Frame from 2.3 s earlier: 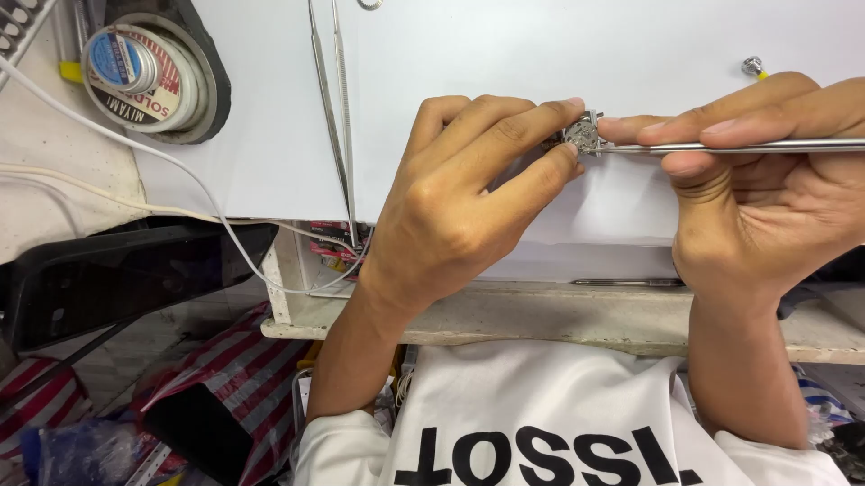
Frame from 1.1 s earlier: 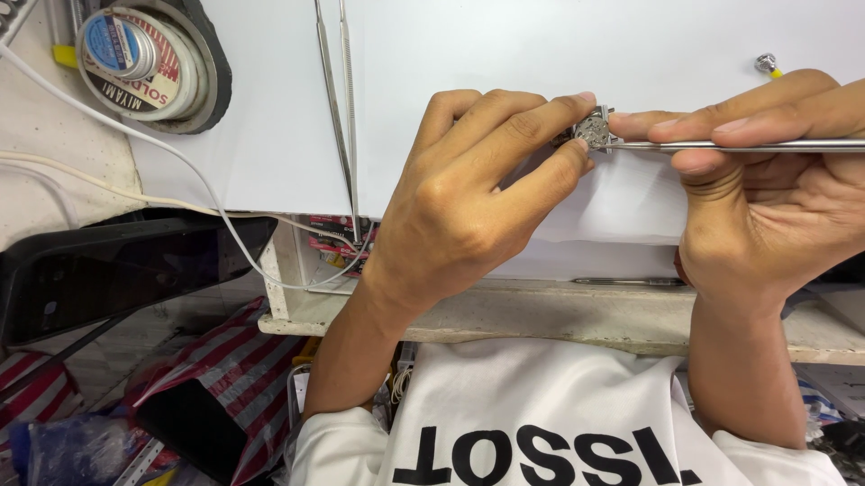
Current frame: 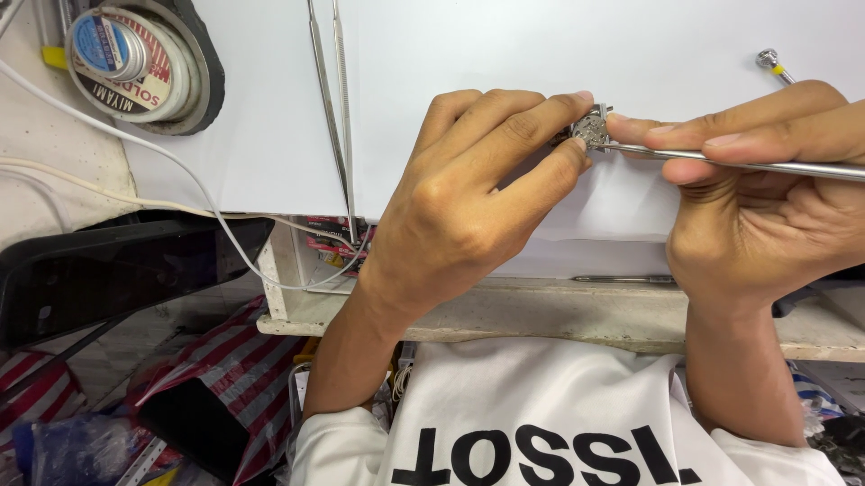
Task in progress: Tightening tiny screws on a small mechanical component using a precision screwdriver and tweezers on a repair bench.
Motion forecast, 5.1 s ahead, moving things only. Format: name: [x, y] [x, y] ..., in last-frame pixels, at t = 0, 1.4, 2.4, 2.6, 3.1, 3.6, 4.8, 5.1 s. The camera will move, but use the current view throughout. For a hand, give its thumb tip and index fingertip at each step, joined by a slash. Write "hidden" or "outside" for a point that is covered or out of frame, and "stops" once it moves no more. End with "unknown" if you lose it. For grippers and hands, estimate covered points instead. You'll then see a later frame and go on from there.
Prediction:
steel tweezers: [764, 165] [752, 267] [768, 193] [764, 201] [756, 207] [760, 201] [746, 246] [716, 294]
left hand: [559, 133]/[566, 160] [573, 139]/[570, 160] [560, 133]/[573, 157] [561, 134]/[575, 153] [561, 134]/[579, 149] [571, 133]/[576, 151] stops
right hand: [684, 114]/[721, 151] [643, 184]/[684, 200] [686, 139]/[694, 166] [672, 150]/[707, 161] [674, 150]/[695, 170] [675, 153]/[697, 161] [643, 190]/[677, 191] [622, 219]/[666, 228]

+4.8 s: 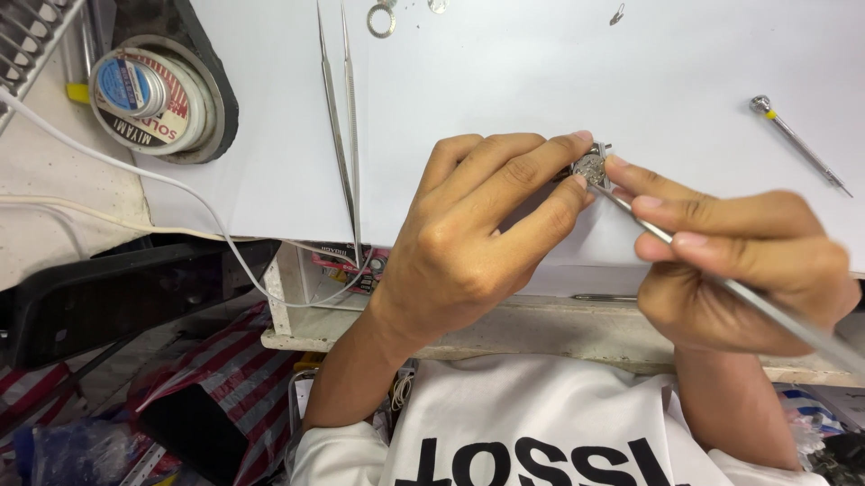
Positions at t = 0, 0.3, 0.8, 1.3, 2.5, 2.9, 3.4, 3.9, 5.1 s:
steel tweezers: [737, 288] [708, 333] [734, 308] [739, 295] [738, 293] [736, 292] [735, 296] [737, 282] [731, 293]
left hand: [572, 181]/[574, 192] [575, 177]/[577, 189] [576, 177]/[579, 184] [577, 174]/[581, 182] [585, 176]/[573, 189] [577, 170]/[577, 185] [594, 176]/[577, 190] [588, 170]/[579, 189] [585, 175]/[574, 193]
right hand: [639, 228]/[671, 231] [618, 254]/[660, 268] [641, 244]/[678, 238] [645, 246]/[679, 234] [650, 243]/[684, 229] [647, 246]/[681, 233] [639, 257]/[676, 238] [647, 246]/[681, 232] [653, 249]/[673, 234]

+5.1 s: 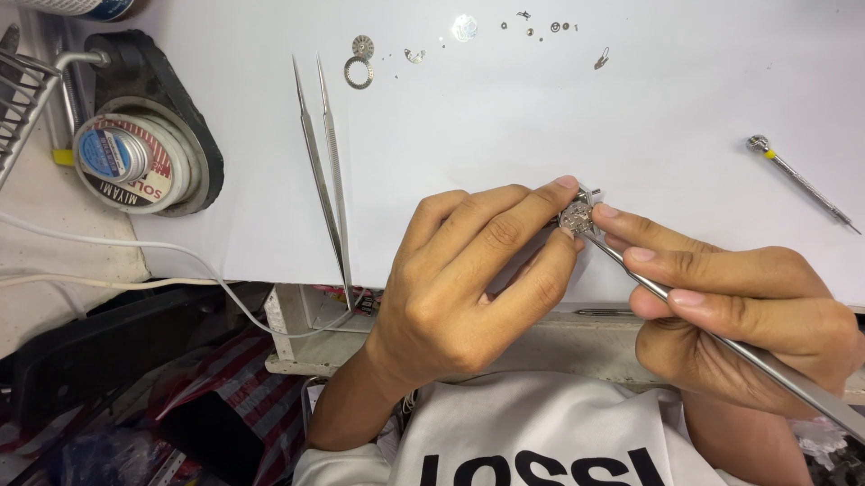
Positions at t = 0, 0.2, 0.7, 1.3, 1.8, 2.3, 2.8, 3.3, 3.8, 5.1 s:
steel tweezers: [727, 342] [726, 342] [720, 356] [719, 346] [731, 338] [732, 323] [733, 323] [734, 321] [735, 318] [657, 376]
right hand: [648, 287]/[666, 280] [646, 282]/[665, 278] [632, 302]/[660, 286] [637, 301]/[664, 286] [637, 288]/[666, 284] [653, 280]/[678, 276] [659, 274]/[677, 275] [661, 278]/[673, 264] [654, 265]/[678, 271] [608, 306]/[639, 333]

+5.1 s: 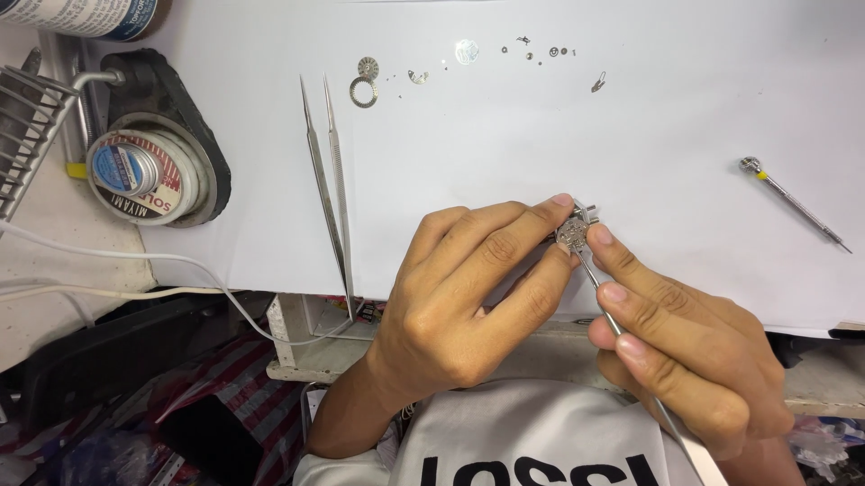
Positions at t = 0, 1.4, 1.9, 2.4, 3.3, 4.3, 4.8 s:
steel tweezers: [653, 389] [621, 396] [628, 391] [627, 390] [605, 393] [628, 387] [630, 385]
right hand: [606, 319]/[636, 346] [592, 322]/[610, 349] [591, 324]/[611, 348] [592, 325]/[614, 348] [582, 319]/[592, 342] [592, 322]/[620, 350] [601, 317]/[625, 348]

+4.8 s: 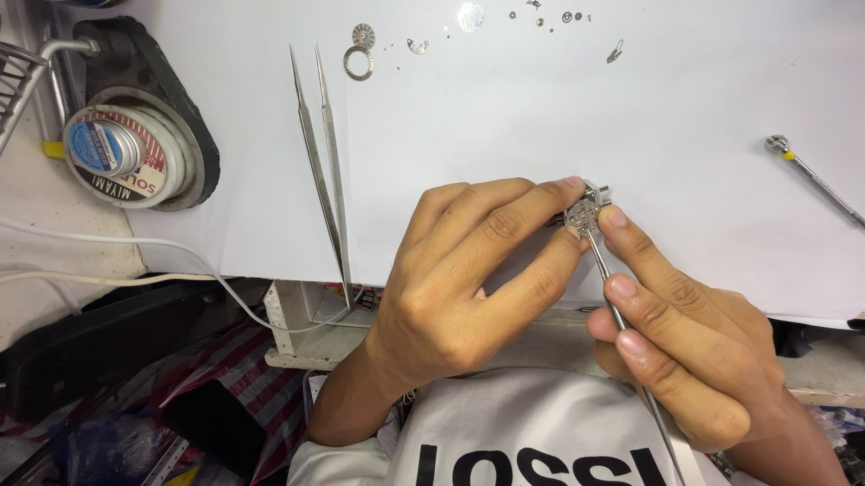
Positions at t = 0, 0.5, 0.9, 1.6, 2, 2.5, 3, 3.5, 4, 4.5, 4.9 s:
steel tweezers: [642, 378] [647, 377] [646, 375] [656, 374] [659, 375] [658, 375] [652, 373] [650, 372] [667, 374] [720, 365] [730, 352]
left hand: [564, 231]/[563, 247] [562, 233]/[559, 249] [561, 232]/[560, 249] [560, 235]/[564, 244] [559, 233]/[561, 246] [561, 234]/[561, 247] [561, 234]/[558, 250] [562, 232]/[566, 241] [555, 234]/[564, 244] [557, 235]/[557, 249] [547, 235]/[559, 249]
right hand: [612, 306]/[638, 339] [608, 311]/[646, 346] [612, 309]/[644, 342] [617, 319]/[651, 342] [614, 319]/[655, 342] [617, 318]/[654, 341] [614, 316]/[648, 340] [617, 310]/[645, 343] [618, 308]/[652, 340] [651, 293]/[674, 303] [680, 276]/[699, 289]

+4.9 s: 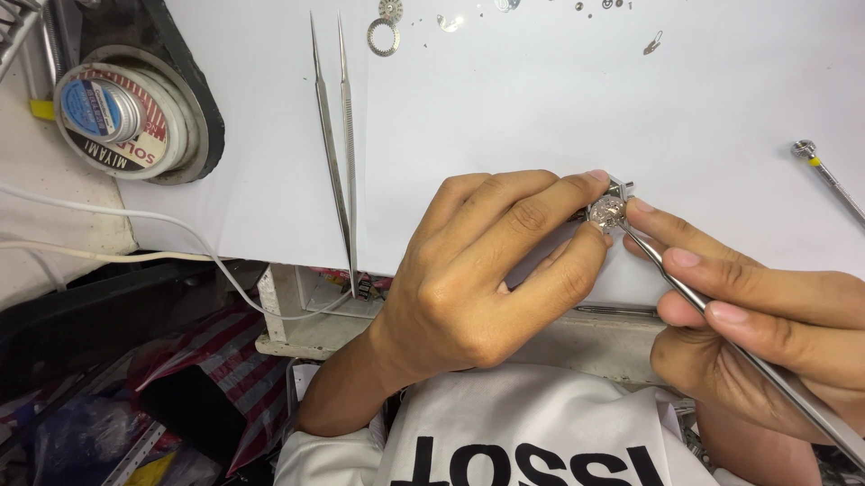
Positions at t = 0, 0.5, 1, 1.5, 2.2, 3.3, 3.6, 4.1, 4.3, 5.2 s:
steel tweezers: [743, 354] [782, 318] [728, 394] [734, 378] [717, 397] [834, 313] [788, 289] [770, 301] stops
left hand: [579, 226]/[587, 242] [579, 223]/[588, 245] [577, 229]/[589, 250] [576, 224]/[594, 246] [570, 219]/[580, 251] [580, 220]/[577, 249] [572, 224]/[582, 240] [564, 219]/[583, 234] [563, 219]/[587, 232] [557, 215]/[580, 234]
right hand: [695, 276]/[716, 290] [716, 271]/[794, 284] [654, 303]/[686, 307] [655, 286]/[681, 289] [652, 301]/[669, 311] [825, 332]/[821, 281] [724, 272]/[722, 251] [681, 257]/[691, 243] [680, 255]/[691, 247] [680, 233]/[687, 253]

